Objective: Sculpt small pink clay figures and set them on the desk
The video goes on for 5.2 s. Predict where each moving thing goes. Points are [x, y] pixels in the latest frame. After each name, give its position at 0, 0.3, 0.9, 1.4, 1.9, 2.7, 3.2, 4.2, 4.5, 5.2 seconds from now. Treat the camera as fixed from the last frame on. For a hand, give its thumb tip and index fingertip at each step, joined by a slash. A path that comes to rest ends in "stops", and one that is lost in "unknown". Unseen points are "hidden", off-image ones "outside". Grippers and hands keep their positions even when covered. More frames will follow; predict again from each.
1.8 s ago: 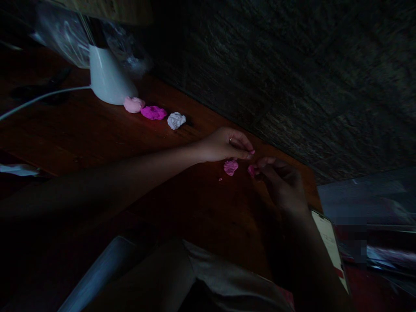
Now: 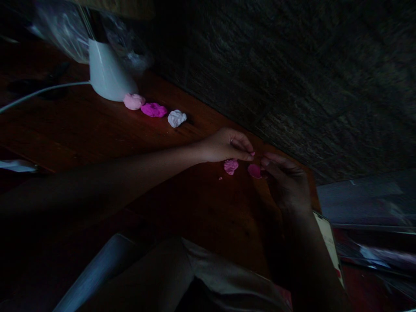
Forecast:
right hand: [260, 161]/[266, 155] [261, 161]/[268, 155] [267, 159]/[268, 156] [268, 157]/[271, 150] [266, 160]/[264, 152] [269, 158]/[268, 153] [274, 158]/[271, 153] [265, 156]/[266, 156] stops

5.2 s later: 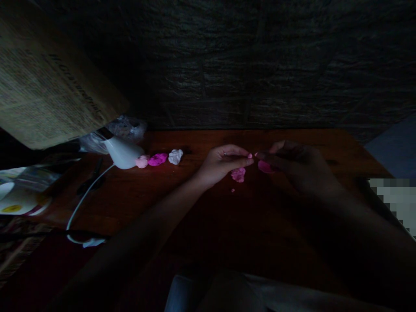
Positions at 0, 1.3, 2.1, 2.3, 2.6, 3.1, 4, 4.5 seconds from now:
left hand: [255, 163]/[247, 158] [255, 165]/[251, 155] [256, 162]/[254, 156] [254, 161]/[255, 154] [254, 159]/[254, 154] [254, 159]/[253, 155] [257, 158]/[253, 150] [255, 158]/[253, 151]
right hand: [255, 157]/[267, 157] [252, 157]/[267, 161] [252, 160]/[266, 160] [253, 157]/[266, 159] [255, 155]/[264, 153] [253, 158]/[263, 154] [253, 155]/[260, 153] [249, 158]/[255, 161]

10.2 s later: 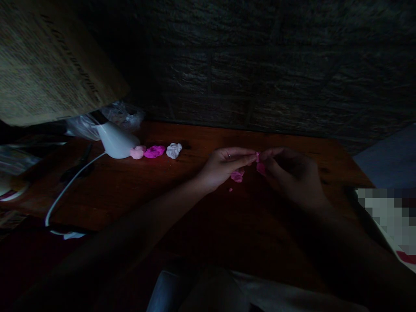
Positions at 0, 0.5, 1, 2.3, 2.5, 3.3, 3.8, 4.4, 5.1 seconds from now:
small pink clay rosebud: [257, 156] [255, 156] [256, 154] [248, 145] [252, 151] [257, 196] stops
tiny pink clay crumb: [230, 190] [230, 190] [230, 190] [230, 190] [232, 189] [263, 164] [262, 159] [259, 158] [262, 161]
left hand: [258, 157]/[257, 155] [258, 157]/[256, 155] [258, 154]/[257, 153] [251, 146]/[251, 143] [256, 157]/[254, 148] [259, 199]/[260, 196] [256, 161]/[260, 155] [258, 162]/[262, 160] [259, 167]/[265, 158]
right hand: [259, 157]/[258, 162] [257, 157]/[257, 161] [257, 156]/[257, 160] [234, 189]/[227, 184] [236, 194]/[231, 197] [263, 169]/[263, 163] [262, 164]/[260, 157] [259, 162]/[256, 163] [260, 163]/[261, 165]

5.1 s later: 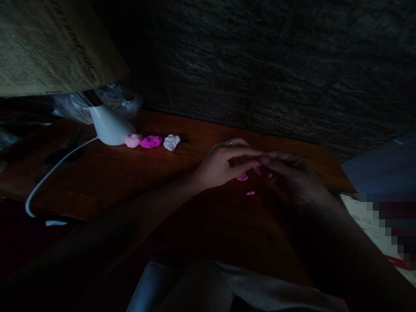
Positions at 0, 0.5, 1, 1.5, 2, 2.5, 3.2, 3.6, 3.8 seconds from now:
small pink clay rosebud: [250, 192] [253, 193] [260, 179] [257, 153] [256, 157] [256, 157] [256, 156] [256, 155] [254, 151]
left hand: [257, 165]/[263, 157] [255, 197]/[250, 190] [261, 182]/[260, 182] [259, 158]/[259, 154] [258, 162]/[258, 155] [258, 163]/[257, 155] [258, 161]/[259, 155] [260, 159]/[258, 155] [259, 157]/[256, 151]
right hand: [259, 161]/[259, 163] [268, 152]/[269, 161] [276, 147]/[274, 140] [257, 157]/[255, 156] [258, 159]/[256, 157] [260, 160]/[256, 159] [259, 159]/[254, 160] [260, 160]/[253, 158] [264, 156]/[257, 148]

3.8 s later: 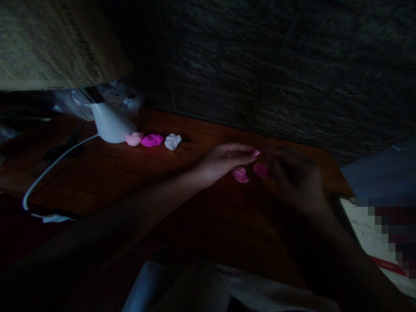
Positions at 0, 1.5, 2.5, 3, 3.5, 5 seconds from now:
right hand: [265, 159]/[258, 150] [269, 151]/[269, 152] [267, 154]/[264, 163] [265, 155]/[262, 160] [273, 148]/[271, 163] [274, 155]/[271, 155]

